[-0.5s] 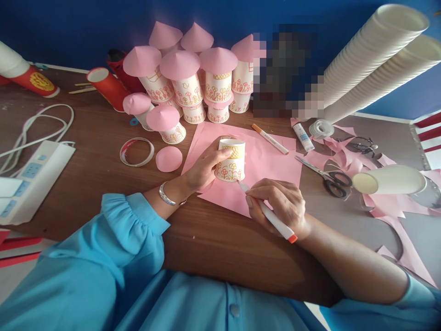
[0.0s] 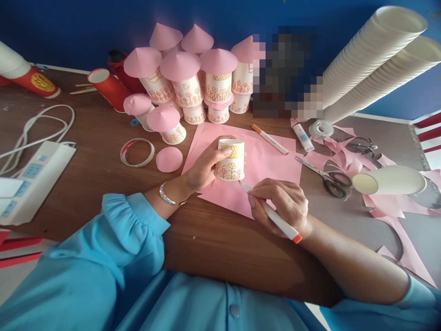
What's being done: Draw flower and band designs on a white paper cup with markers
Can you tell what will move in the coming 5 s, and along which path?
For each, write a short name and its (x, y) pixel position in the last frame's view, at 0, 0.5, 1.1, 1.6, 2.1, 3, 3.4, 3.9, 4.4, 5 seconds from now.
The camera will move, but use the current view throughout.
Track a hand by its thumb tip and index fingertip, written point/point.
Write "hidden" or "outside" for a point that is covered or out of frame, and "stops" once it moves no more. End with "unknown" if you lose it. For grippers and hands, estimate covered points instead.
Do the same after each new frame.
left hand: (230, 148)/(239, 143) (231, 143)/(233, 140) (237, 151)/(235, 140) (239, 154)/(239, 141) (241, 158)/(242, 141) (239, 160)/(241, 142) (231, 157)/(239, 140) stops

